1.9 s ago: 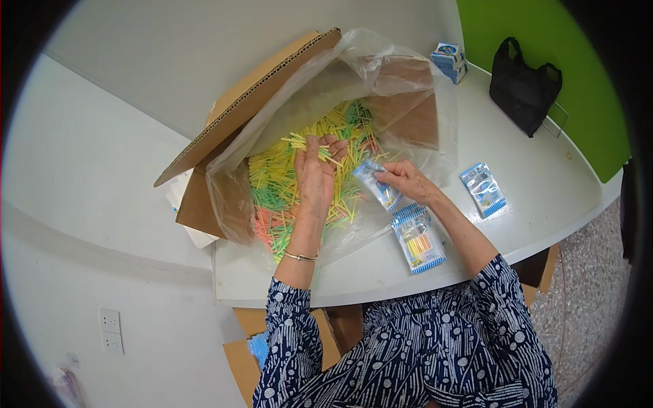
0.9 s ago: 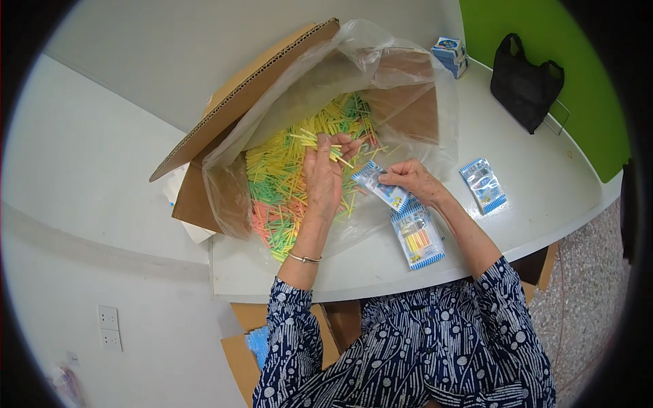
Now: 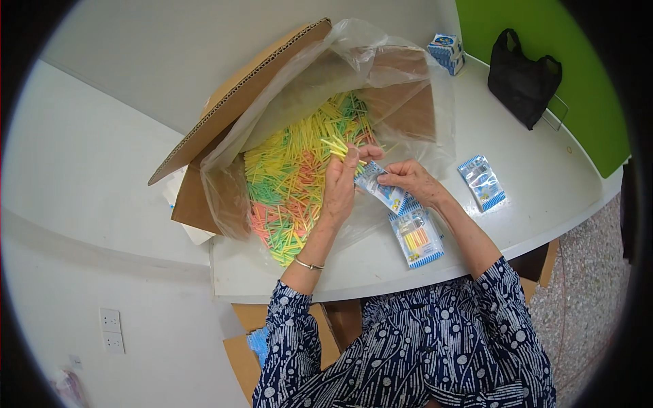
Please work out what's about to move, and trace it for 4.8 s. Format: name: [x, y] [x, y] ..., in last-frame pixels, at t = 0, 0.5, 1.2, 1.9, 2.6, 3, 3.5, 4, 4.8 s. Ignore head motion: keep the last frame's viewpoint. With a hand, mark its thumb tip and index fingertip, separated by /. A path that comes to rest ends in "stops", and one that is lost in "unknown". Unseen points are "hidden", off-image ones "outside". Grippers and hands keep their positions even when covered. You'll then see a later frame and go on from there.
blue and clear plastic packet: [383, 188] [383, 189] [381, 185] [377, 178] [382, 173] [382, 173] [386, 171] [390, 169] [382, 185]
bunch of yellow sticks: [343, 153] [339, 159] [353, 159] [377, 182] hidden hidden hidden hidden hidden
single yellow stick: hidden hidden hidden hidden hidden hidden hidden [350, 187] [365, 156]
left hand: [353, 148]/[372, 150] [353, 154]/[372, 158] [358, 156]/[368, 146] [372, 163]/[370, 149] [381, 163]/[371, 139] [379, 166]/[370, 140] [384, 164]/[375, 137] [354, 200]/[349, 192] [357, 145]/[356, 139]
right hand: [379, 181]/[379, 187] [382, 183]/[380, 189] [381, 174]/[378, 182] [381, 158]/[369, 163] [384, 180]/[379, 180] [386, 179]/[380, 180] [386, 182]/[381, 179] [390, 179]/[387, 180] [384, 197]/[383, 198]

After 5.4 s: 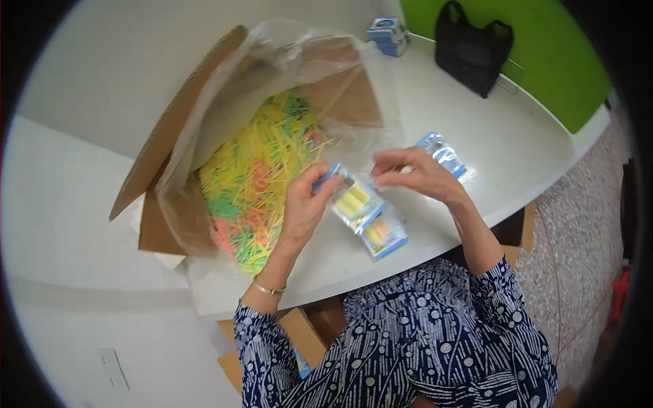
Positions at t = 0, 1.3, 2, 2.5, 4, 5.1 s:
blue and clear plastic packet: [350, 198] [373, 227] stops
blue and clear plastic packet: [442, 154] [364, 181] [342, 188] [364, 166] [346, 135] [348, 171]
bunch of yellow sticks: hidden hidden hidden hidden [319, 151] [308, 142]
left hand: [340, 182]/[340, 176] [351, 171]/[353, 169] [328, 173]/[329, 171] [275, 118]/[277, 106] [327, 141]/[331, 138] [315, 136]/[333, 136]
right hand: [381, 177]/[375, 167] [376, 175]/[376, 161] [349, 182]/[357, 185] [379, 166]/[384, 172] [345, 140]/[335, 138] [357, 172]/[350, 177]

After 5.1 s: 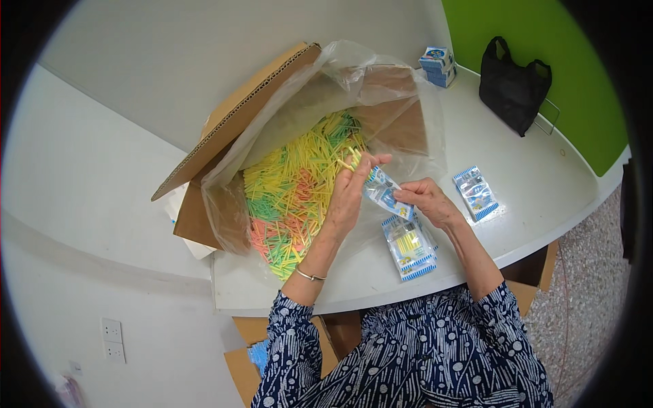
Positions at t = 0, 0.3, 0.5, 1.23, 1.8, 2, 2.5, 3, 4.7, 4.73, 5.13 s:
blue and clear plastic packet: [389, 194] [386, 191] [382, 190] [388, 197] [402, 213] [404, 231] [411, 240] [400, 251] stops
blue and clear plastic packet: [475, 193] [475, 193] [475, 193] [475, 193] [475, 193] [475, 193] [474, 190] [432, 208] [393, 178] [390, 176] [363, 161]
bunch of yellow sticks: [356, 162] [383, 191] [382, 192] hidden hidden hidden hidden hidden hidden hidden hidden
bunch of yellow sticks: hidden hidden hidden hidden hidden hidden hidden hidden [292, 145] [296, 145] [341, 168]
left hand: [364, 158]/[379, 160] [357, 160]/[366, 155] [357, 160]/[367, 158] [381, 185]/[379, 171] [397, 203]/[398, 187] [402, 224]/[401, 207] [403, 232]/[397, 207] [422, 199]/[422, 193] [296, 138]/[290, 148] [296, 138]/[289, 149] [340, 162]/[344, 159]
right hand: [396, 195]/[389, 199] [396, 191]/[388, 196] [393, 190]/[385, 195] [389, 203]/[383, 201] [401, 220]/[398, 222] [435, 209]/[438, 202] [487, 183]/[492, 181] [438, 203]/[441, 195] [402, 181]/[397, 188] [397, 178]/[392, 184] [361, 163]/[355, 159]

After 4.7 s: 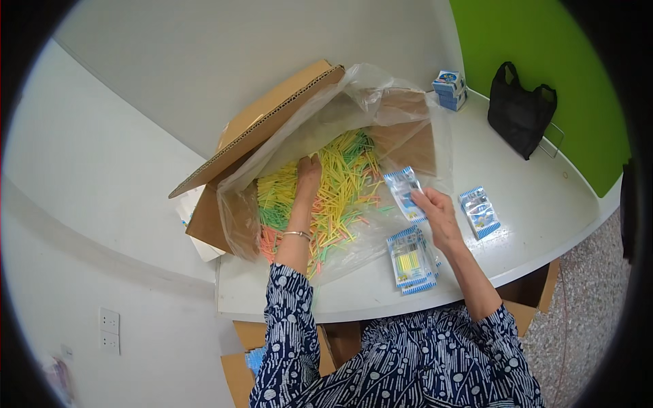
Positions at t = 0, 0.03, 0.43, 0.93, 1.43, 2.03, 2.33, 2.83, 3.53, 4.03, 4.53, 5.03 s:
blue and clear plastic packet: [406, 194] [404, 191] [379, 177] [381, 175] [372, 174] [388, 198] [392, 198] [394, 198] [397, 208] [409, 245] [394, 264] [394, 264]
blue and clear plastic packet: [480, 212] [480, 212] [480, 212] [480, 212] [480, 212] [480, 212] [480, 212] [480, 212] [480, 212] [480, 212] [476, 209] [465, 205]
bunch of yellow sticks: [312, 156] [316, 156] [358, 182] [355, 181] [335, 167] [349, 161] [360, 167] [392, 201] hidden hidden hidden hidden
left hand: [317, 150]/[310, 159] [317, 150]/[309, 160] [358, 176]/[361, 173] [361, 176]/[361, 168] [339, 166]/[345, 168] [348, 148]/[359, 154] [363, 159]/[378, 163] [373, 167]/[380, 166] [399, 196]/[397, 178] [416, 236]/[418, 224] [421, 231]/[417, 207] [438, 202]/[431, 186]
right hand: [414, 197]/[409, 203] [410, 194]/[405, 200] [377, 179]/[372, 174] [379, 176]/[375, 172] [377, 170]/[372, 171] [393, 194]/[389, 200] [396, 196]/[393, 200] [397, 194]/[392, 196] [392, 219]/[393, 220] [472, 199]/[478, 193] [488, 205]/[489, 204] [481, 203]/[482, 200]

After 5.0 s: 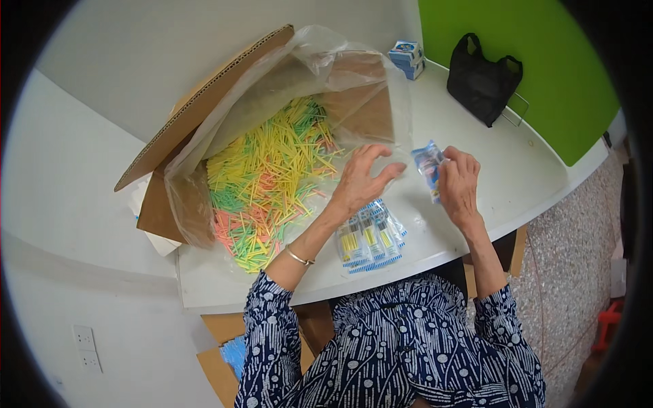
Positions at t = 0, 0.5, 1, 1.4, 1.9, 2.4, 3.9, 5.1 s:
blue and clear plastic packet: [431, 170] [384, 182] [365, 187] [360, 183] [358, 194] [377, 180] [333, 154] [347, 186]
left hand: [397, 170]/[387, 153] [376, 173]/[377, 169] [355, 184]/[354, 181] [327, 170]/[313, 153] [343, 179]/[343, 175] [248, 159]/[244, 156] [298, 147]/[302, 145] [300, 132]/[319, 137]
right hand: [444, 169]/[445, 165] [391, 179]/[392, 175] [375, 181]/[379, 188] [368, 172]/[368, 175] [361, 181]/[368, 190] [387, 172]/[396, 186] [335, 153]/[324, 153] [354, 179]/[352, 192]

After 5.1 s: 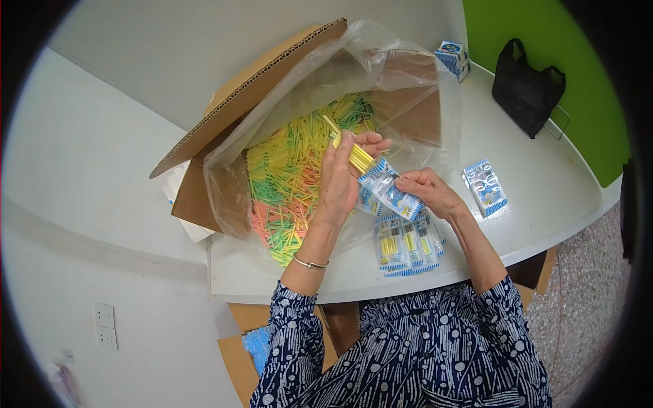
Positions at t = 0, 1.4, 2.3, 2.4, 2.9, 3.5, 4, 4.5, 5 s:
blue and clear plastic packet: [391, 190] [391, 186] [392, 199] [392, 199] [385, 232] [385, 245] stops
blue and clear plastic packet: [367, 200] [367, 200] [367, 200] [367, 200] [367, 200] [366, 192] [379, 177] [378, 198] [377, 194]
bunch of yellow sticks: [353, 151] [397, 188] hidden hidden hidden hidden hidden hidden hidden
left hand: [346, 131]/[366, 138] [392, 178]/[385, 154] [393, 196]/[391, 171] [394, 196]/[391, 171] [389, 224]/[386, 204] [356, 184]/[354, 175] [372, 181]/[373, 177] [366, 188]/[368, 185] [278, 160]/[276, 151]
right hand: [397, 183]/[395, 196] [396, 196]/[389, 194] [396, 207]/[395, 211] [396, 207]/[395, 212] [398, 221]/[404, 222] [390, 192]/[391, 177] [384, 182]/[387, 178] [384, 188]/[391, 191] [390, 187]/[393, 199]

